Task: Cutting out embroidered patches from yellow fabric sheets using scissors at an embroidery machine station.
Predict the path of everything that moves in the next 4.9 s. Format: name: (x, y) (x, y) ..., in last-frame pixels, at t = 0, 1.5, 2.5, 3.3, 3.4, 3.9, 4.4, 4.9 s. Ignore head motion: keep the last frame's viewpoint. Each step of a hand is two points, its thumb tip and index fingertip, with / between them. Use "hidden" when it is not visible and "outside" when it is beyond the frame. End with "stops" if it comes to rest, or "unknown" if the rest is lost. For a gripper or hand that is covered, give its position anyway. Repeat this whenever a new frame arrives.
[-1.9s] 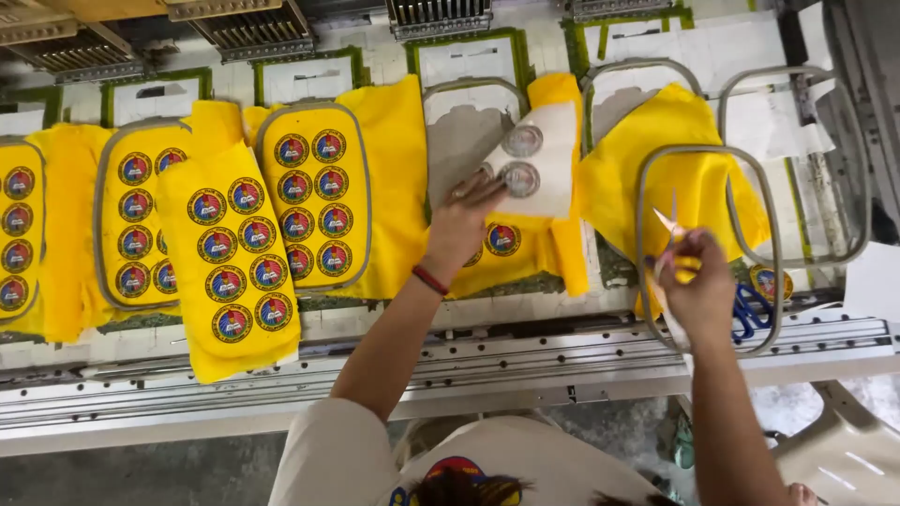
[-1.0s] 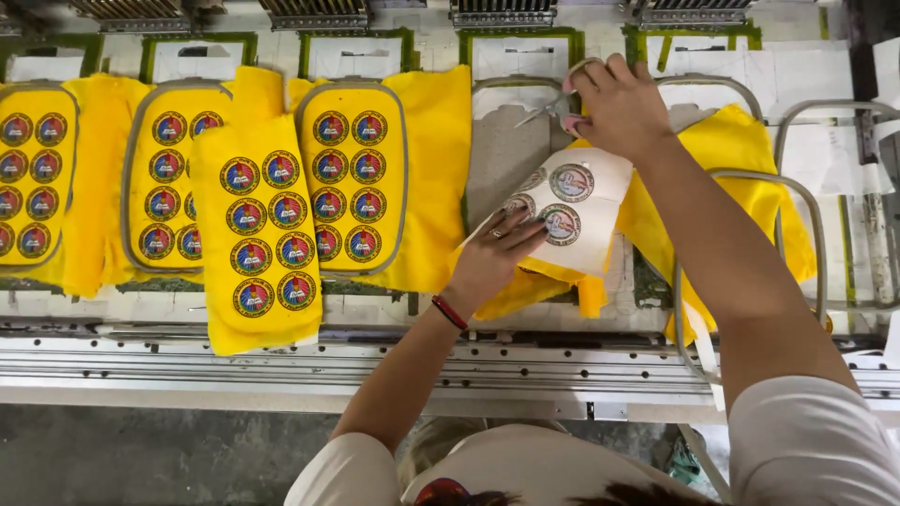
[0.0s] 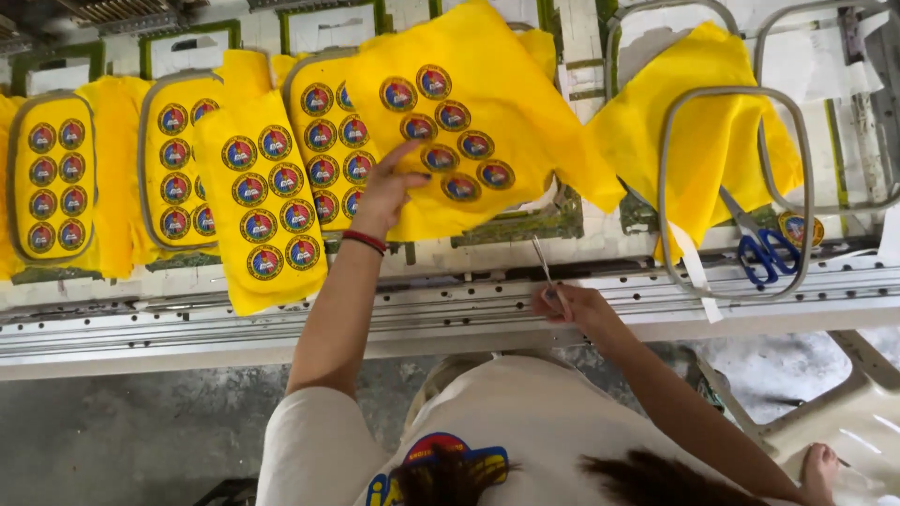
pink-handled scissors: (550, 278) (525, 270) (537, 259) (545, 253) (542, 253) (549, 245) (553, 230) (550, 227)
yellow embroidered fabric sheet: (453, 134) (418, 130) (442, 146) (451, 170) (449, 166) (473, 179) (483, 184) (471, 181)
left hand: (429, 183)/(415, 140) (383, 205)/(367, 138) (411, 221)/(401, 158) (428, 246)/(439, 191) (425, 246)/(432, 192) (431, 252)/(449, 196) (438, 257)/(456, 196) (425, 249)/(441, 191)
right hand: (543, 290)/(551, 321) (519, 280)/(521, 301) (532, 269)/(522, 287) (544, 254)/(537, 288) (542, 257)/(540, 286) (543, 250)/(532, 269) (548, 231)/(535, 256) (557, 231)/(540, 254)

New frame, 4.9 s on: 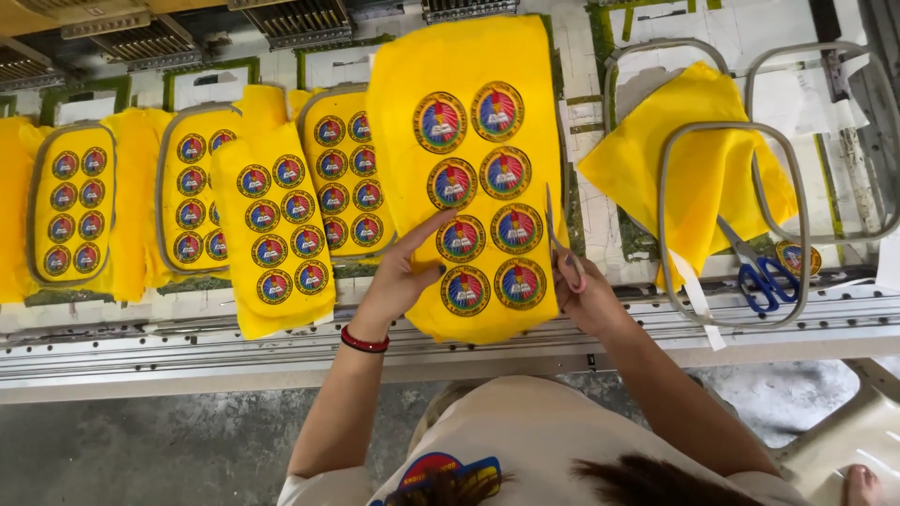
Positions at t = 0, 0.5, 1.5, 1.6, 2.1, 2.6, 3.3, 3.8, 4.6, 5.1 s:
pink-handled scissors: (557, 246) (569, 237) (588, 183) (585, 178) (569, 169) (506, 170) (352, 259) (394, 199) (481, 196) (604, 249)
yellow embroidered fabric sheet: (482, 201) (503, 226) (513, 247) (511, 248) (498, 246) (348, 247) (170, 223) (134, 242) stops
stack of yellow embroidered sheets: (283, 229) (283, 229) (283, 229) (283, 229) (283, 229) (283, 229) (206, 316) (161, 182) stops
gray embroidery hoop: (347, 173) (347, 173) (347, 173) (347, 173) (347, 173) (347, 173) (347, 173) (349, 173) (441, 168) (524, 210)
left hand: (438, 265)/(455, 209) (454, 285)/(479, 231) (458, 303)/(489, 252) (460, 305)/(488, 254) (443, 318)/(463, 262) (279, 324)/(286, 266) (127, 278)/(51, 251) (343, 267)/(340, 256) (300, 246)/(280, 220) (310, 230)/(294, 248)
right hand: (564, 250)/(548, 273) (565, 230)/(545, 259) (590, 180)/(550, 196) (583, 177)/(549, 195) (576, 165)/(567, 200) (505, 174)/(490, 196) (342, 271)/(349, 253) (390, 219)/(407, 207) (476, 217)/(481, 201) (591, 268)/(596, 274)

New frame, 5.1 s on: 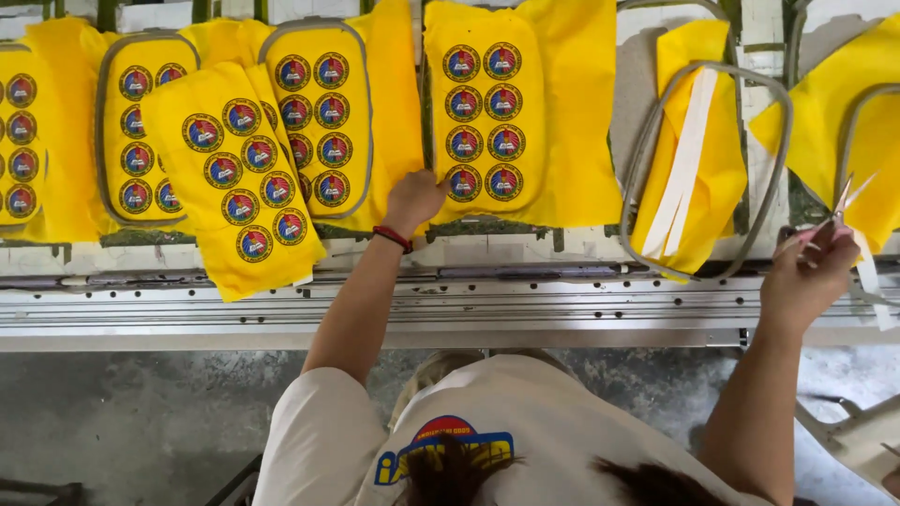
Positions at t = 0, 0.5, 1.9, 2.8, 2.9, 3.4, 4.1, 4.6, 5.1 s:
pink-handled scissors: (835, 218) (581, 181) (547, 194) (593, 217) (575, 259) (556, 322) (493, 39) (542, 242) (521, 261)
yellow embroidered fabric sheet: (488, 122) (490, 88) (495, 121) (484, 124) (474, 117) (470, 182) (464, 195) (443, 107) (458, 105)
left hand: (453, 179)/(434, 198) (454, 89)/(453, 85) outside/(445, 6) (453, 167)/(462, 123) (442, 157)/(448, 112) (451, 217)/(459, 168) (425, 233)/(425, 184) (410, 168)/(402, 108) (426, 164)/(412, 104)
right hand: (807, 239)/(820, 245) (560, 189)/(592, 169) (544, 204)/(552, 194) (576, 232)/(576, 211) (567, 270)/(558, 271) (551, 338)/(542, 333) (487, 43)/(494, 29) (566, 272)/(545, 262) (520, 261)/(515, 288)

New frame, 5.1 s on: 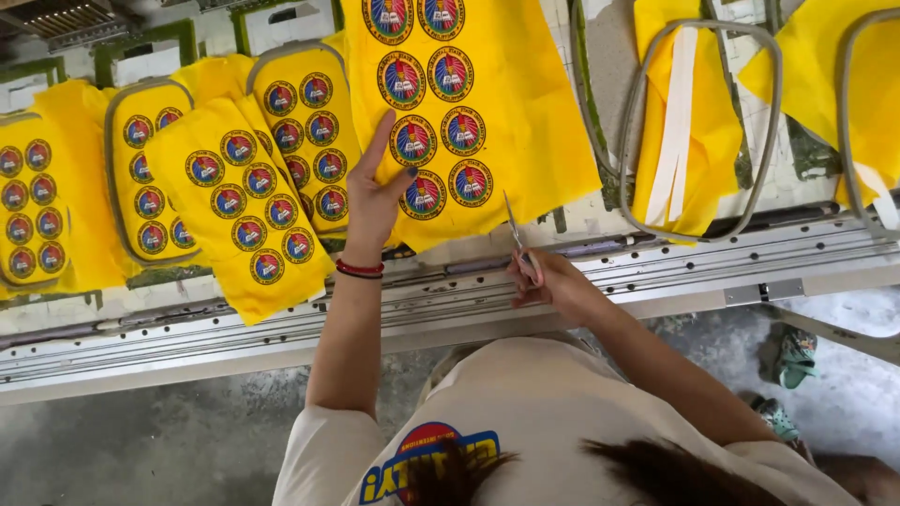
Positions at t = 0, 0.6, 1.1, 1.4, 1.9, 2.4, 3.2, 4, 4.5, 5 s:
pink-handled scissors: (522, 250) (521, 242) (523, 236) (524, 228) (529, 197) (521, 196) (529, 157) (520, 123) (555, 169) (531, 24)
yellow embroidered fabric sheet: (439, 107) (439, 121) (444, 137) (450, 145) (461, 162) (441, 161) (468, 172) (461, 181) (447, 219) (553, 235)
plain yellow fabric offcut: hidden hidden hidden hidden hidden hidden hidden hidden (540, 147) (565, 108)
left hand: (415, 169)/(391, 113) (419, 183)/(391, 133) (424, 197)/(396, 147) (432, 207)/(404, 154) (441, 222)/(417, 166) (425, 219)/(399, 164) (444, 228)/(426, 173) (440, 233)/(424, 180) (430, 269)/(421, 217) (466, 278)/(494, 261)
right hand: (521, 250)/(520, 277) (518, 248)/(518, 270) (521, 240)/(512, 260) (521, 228)/(512, 251) (528, 193)/(504, 218) (531, 200)/(516, 223) (527, 157)/(510, 174) (527, 118)/(494, 136) (572, 184)/(570, 180) (577, 25)/(550, 10)

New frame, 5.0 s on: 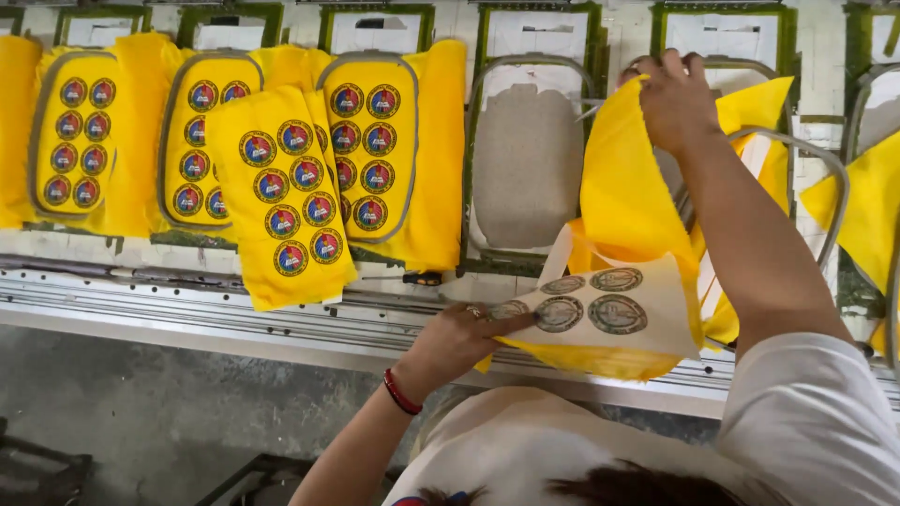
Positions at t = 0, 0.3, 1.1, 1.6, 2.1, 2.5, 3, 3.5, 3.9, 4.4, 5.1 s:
pink-handled scissors: (613, 96) (598, 136) (553, 261) (536, 260) (518, 219) (506, 242) (507, 231) (520, 218) (526, 255) (515, 235) (565, 211)
yellow embroidered fabric sheet: (591, 312) (587, 310) (451, 209) (430, 220) (424, 256) (414, 253) (414, 257) (422, 260) (428, 253) (444, 263) (488, 281)
plain yellow fabric offcut: (626, 183) (623, 175) (564, 206) stops
left hand: (492, 330)/(525, 321) (496, 332)/(522, 317) (430, 263)/(432, 221) (406, 279)/(401, 220) (387, 326)/(385, 258) (370, 326)/(385, 263) (378, 329)/(384, 265) (375, 327)/(382, 257) (399, 324)/(394, 256) (405, 332)/(405, 265) (447, 343)/(456, 280)
right hand: (659, 109)/(635, 87) (624, 109)/(615, 86) (560, 265)/(544, 292) (539, 264)/(523, 287) (520, 222)/(502, 245) (507, 246)/(497, 268) (512, 232)/(500, 259) (531, 223)/(503, 244) (534, 258)/(518, 286) (525, 242)/(509, 270) (561, 200)/(525, 217)

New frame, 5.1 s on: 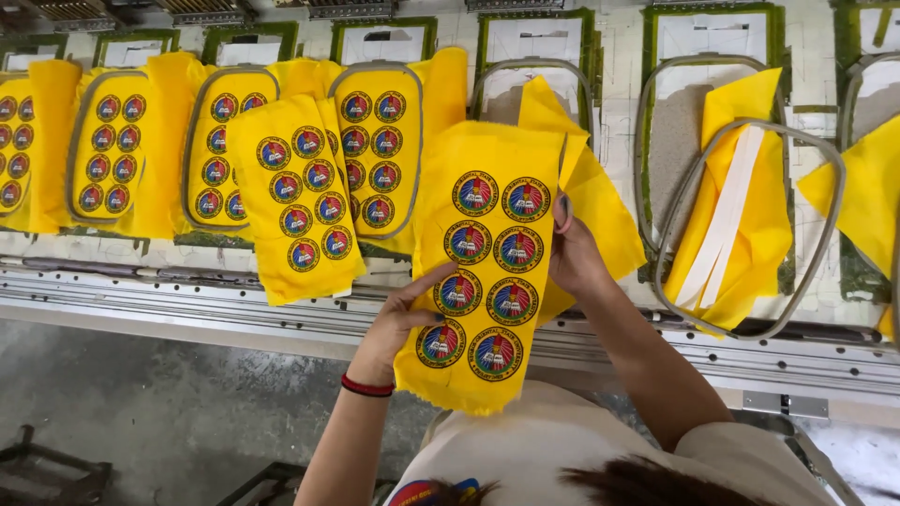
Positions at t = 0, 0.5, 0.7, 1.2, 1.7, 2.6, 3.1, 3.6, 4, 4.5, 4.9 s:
pink-handled scissors: (561, 194) (578, 180) (573, 197) (405, 209) (409, 202) (411, 190) (406, 175) (406, 176) (405, 177) (461, 177) (623, 264)
stack of yellow embroidered sheets: (332, 138) (332, 138) (332, 138) (358, 277) (230, 255) (226, 248) stops
yellow embroidered fabric sheet: (491, 268) (466, 274) (388, 248) (305, 189) (192, 181) stops
gray embroidery hoop: (373, 150) (373, 150) (373, 150) (373, 150) (373, 150) (373, 150) (368, 147) (368, 146) (369, 148) (406, 146) (559, 223)
left hand: (449, 320)/(457, 261) (411, 337)/(423, 278) (325, 306)/(323, 245) (265, 241)/(207, 205) (168, 221)/(113, 187) (355, 241)/(354, 225) (356, 239)/(354, 226) (361, 240)/(356, 223) (364, 246)/(358, 224) (340, 235)/(303, 191) (315, 215)/(298, 221)
right hand: (556, 183)/(524, 202) (581, 183)/(566, 201) (578, 196)/(556, 201) (400, 236)/(416, 214) (404, 224)/(415, 207) (400, 203)/(413, 197) (401, 198)/(422, 189) (402, 201)/(423, 188) (400, 200)/(422, 188) (455, 192)/(466, 182) (614, 274)/(620, 287)

